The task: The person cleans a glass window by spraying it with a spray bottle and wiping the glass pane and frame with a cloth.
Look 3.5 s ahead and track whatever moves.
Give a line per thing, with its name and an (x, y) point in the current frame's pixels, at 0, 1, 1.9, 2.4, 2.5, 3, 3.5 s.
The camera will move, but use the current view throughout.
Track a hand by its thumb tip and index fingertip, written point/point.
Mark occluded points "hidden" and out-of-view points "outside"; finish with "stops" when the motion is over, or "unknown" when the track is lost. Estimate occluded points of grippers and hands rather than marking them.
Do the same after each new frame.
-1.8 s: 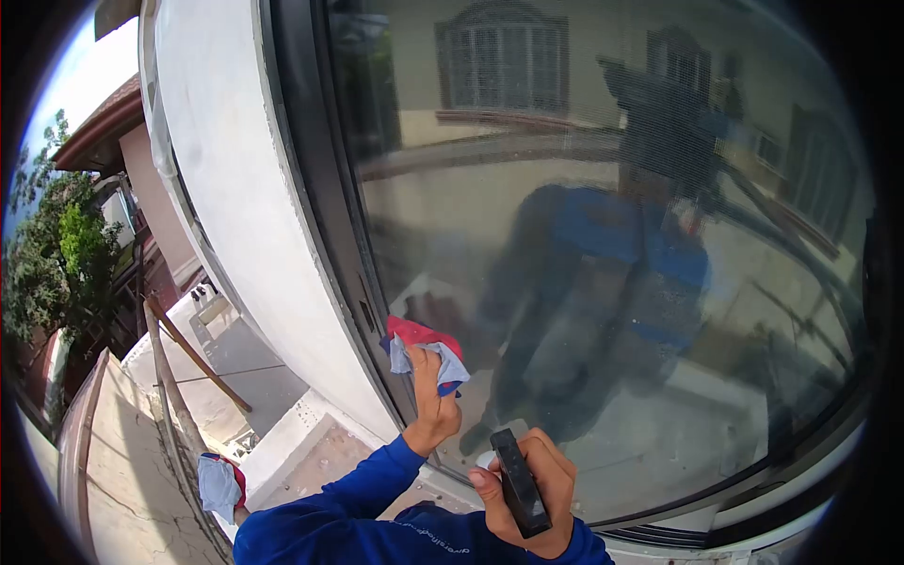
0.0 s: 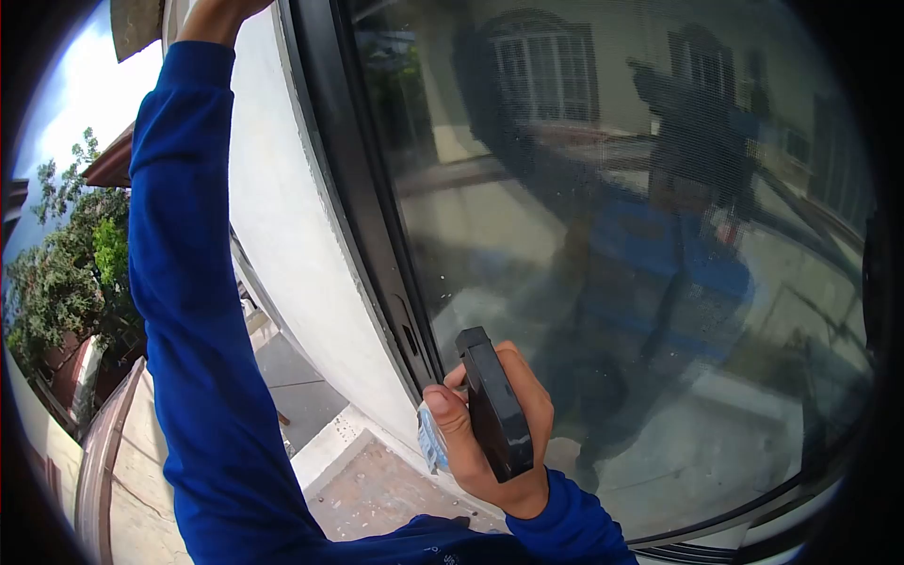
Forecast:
red, blue and grey cloth: hidden (368, 115) (675, 393) (433, 322) (483, 354) (496, 372) (482, 301)
spray bottle with black trigger head: hidden (538, 510) (656, 523) outside outside (734, 557) (771, 541)

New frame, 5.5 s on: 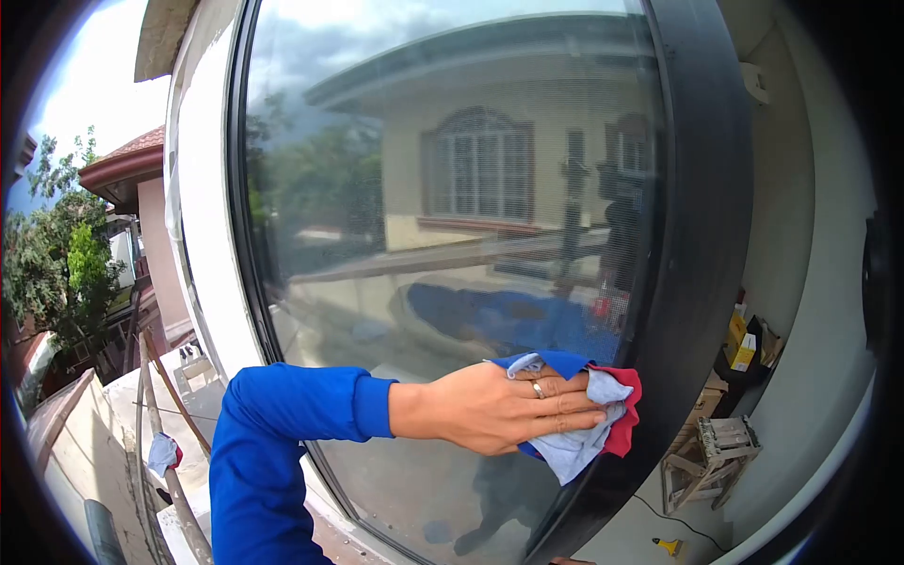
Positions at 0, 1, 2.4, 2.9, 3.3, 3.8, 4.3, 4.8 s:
red, blue and grey cloth: hidden (621, 389) (710, 247) (357, 327) (402, 492) (362, 466) (324, 399) (320, 447)
spray bottle with black trigger head: hidden outside outside outside outside (452, 542) (423, 528) (428, 540)

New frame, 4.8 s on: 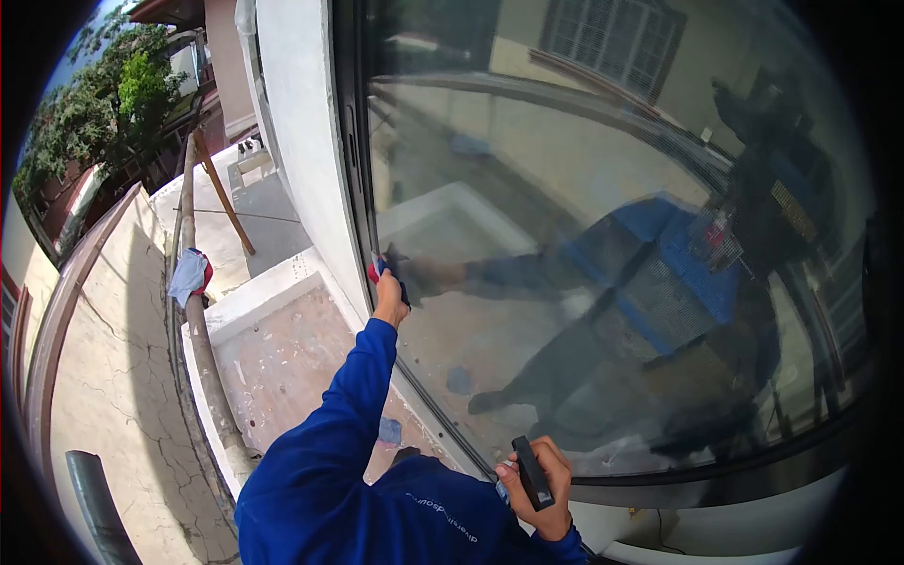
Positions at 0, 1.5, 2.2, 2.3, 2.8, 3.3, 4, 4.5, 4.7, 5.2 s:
red, blue and grey cloth: (384, 275) (380, 240) (374, 175) (386, 205) (370, 170) (365, 71) (465, 171) (465, 115) (406, 254) (457, 330)
spray bottle with black trigger head: (521, 477) (526, 493) (511, 495) (517, 491) (508, 482) (513, 486) (566, 475) (570, 494) (576, 519) (580, 528)
left hand: (388, 263)/(400, 261) (384, 239)/(390, 254) (386, 186)/(385, 187) (390, 197)/(393, 197) (382, 181)/(384, 178) (377, 93)/(373, 92) (470, 244)/(478, 205) (484, 189)/(492, 176) (445, 269)/(437, 258) (487, 359)/(479, 341)
right hand: (496, 467)/(516, 462) (495, 493)/(514, 484) (487, 494)/(503, 486) (491, 488)/(506, 481) (482, 483)/(495, 475) (488, 486)/(502, 478) (553, 467)/(568, 461) (540, 513)/(560, 484) (545, 526)/(564, 507) (570, 516)/(580, 523)

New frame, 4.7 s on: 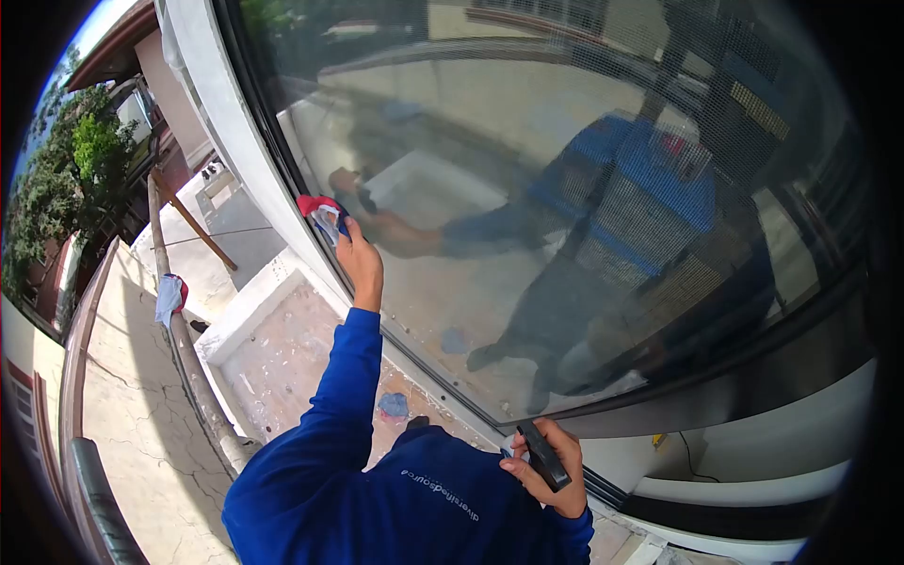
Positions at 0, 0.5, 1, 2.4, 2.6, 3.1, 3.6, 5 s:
red, blue and grey cloth: (325, 218) (390, 277) (619, 403) (558, 423) (664, 391) (549, 429) (571, 437) (519, 392)
spray bottle with black trigger head: (534, 455) (557, 467) (578, 493) (594, 501) (621, 505) (652, 512) (636, 500) (566, 491)
left hand: (361, 222)/(358, 215) (425, 299)/(417, 285) (572, 429)/(606, 403) (558, 442)/(561, 430) (663, 439)/(671, 416) (557, 447)/(562, 435) (570, 456)/(587, 441) (532, 421)/(544, 401)
right hand: (498, 465)/(519, 442) (541, 454)/(557, 461) (567, 479)/(578, 478) (586, 487)/(595, 491) (612, 494)/(619, 496) (644, 503)/(649, 503) (628, 489)/(634, 488) (554, 477)/(565, 477)

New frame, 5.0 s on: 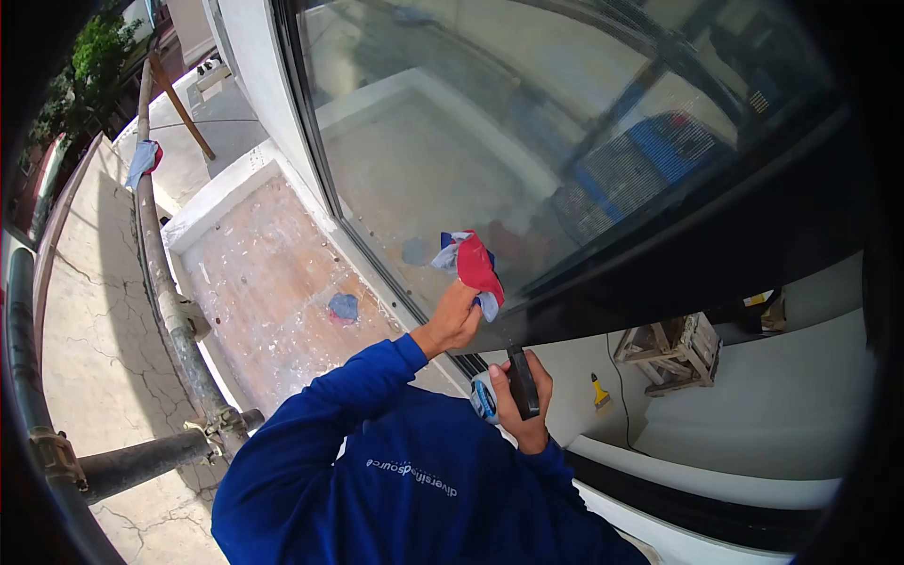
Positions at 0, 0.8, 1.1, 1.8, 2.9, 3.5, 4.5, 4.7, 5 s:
red, blue and grey cloth: (470, 268) (453, 286) (427, 239) (432, 283) (437, 256) (417, 241) (498, 319) (445, 318) (405, 196)
spray bottle with black trigger head: (506, 388) (476, 345) (474, 359) (458, 356) (464, 351) (489, 375) (508, 388) (507, 389) (489, 376)
left hand: (479, 306)/(496, 284) (452, 275)/(458, 277) (446, 254)/(445, 251) (425, 259)/(432, 258) (441, 267)/(446, 264) (433, 257)/(434, 255) (480, 349)/(500, 333) (448, 320)/(451, 316) (397, 181)/(408, 182)
right hand: (494, 368)/(506, 373) (460, 314)/(472, 325) (464, 332)/(476, 343) (444, 338)/(457, 340) (458, 334)/(466, 336) (479, 360)/(487, 363) (492, 377)/(501, 380) (492, 377)/(502, 379) (472, 361)/(482, 361)

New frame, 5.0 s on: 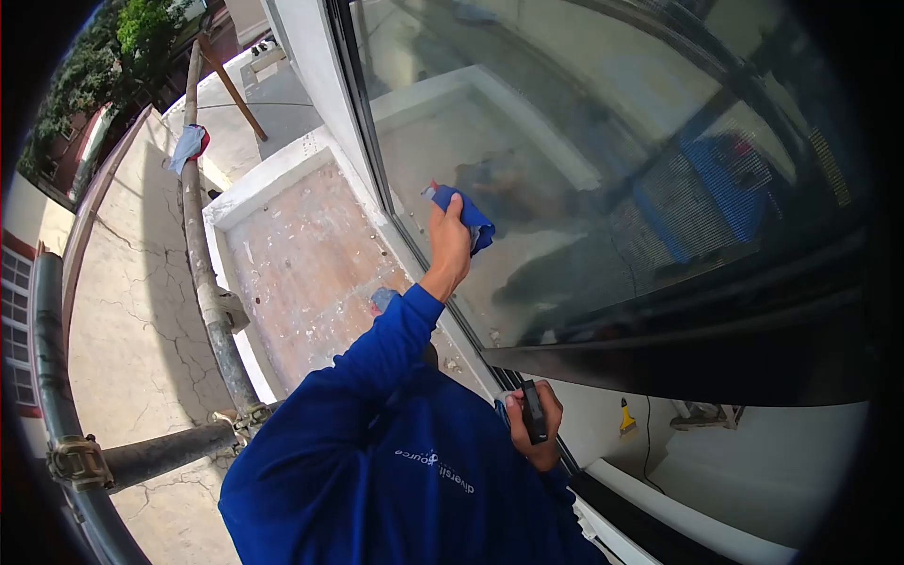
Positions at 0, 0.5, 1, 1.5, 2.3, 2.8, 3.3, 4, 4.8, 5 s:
red, blue and grey cloth: (462, 216) (417, 211) (394, 177) (362, 99) (367, 131) outside (317, 3) (324, 30) outside (325, 20)
spray bottle with black trigger head: (524, 412) (437, 252) (381, 155) (404, 221) (373, 183) (323, 97) (314, 69) (323, 44) (335, 94) (337, 101)
left hand: (454, 199)/(466, 201) (413, 196)/(418, 199) (403, 175)/(404, 183) (375, 102)/(377, 102) (370, 132)/(375, 138) outside (332, 16)/(329, 5) (327, 36)/(335, 31) outside (336, 17)/(332, 7)
right hand: (511, 395)/(520, 397) (415, 236)/(436, 245) (367, 147)/(382, 155) (397, 208)/(406, 210) (361, 173)/(376, 174) (310, 81)/(329, 87) (301, 51)/(319, 62) (305, 28)/(326, 39) (321, 76)/(340, 85) (322, 84)/(341, 91)

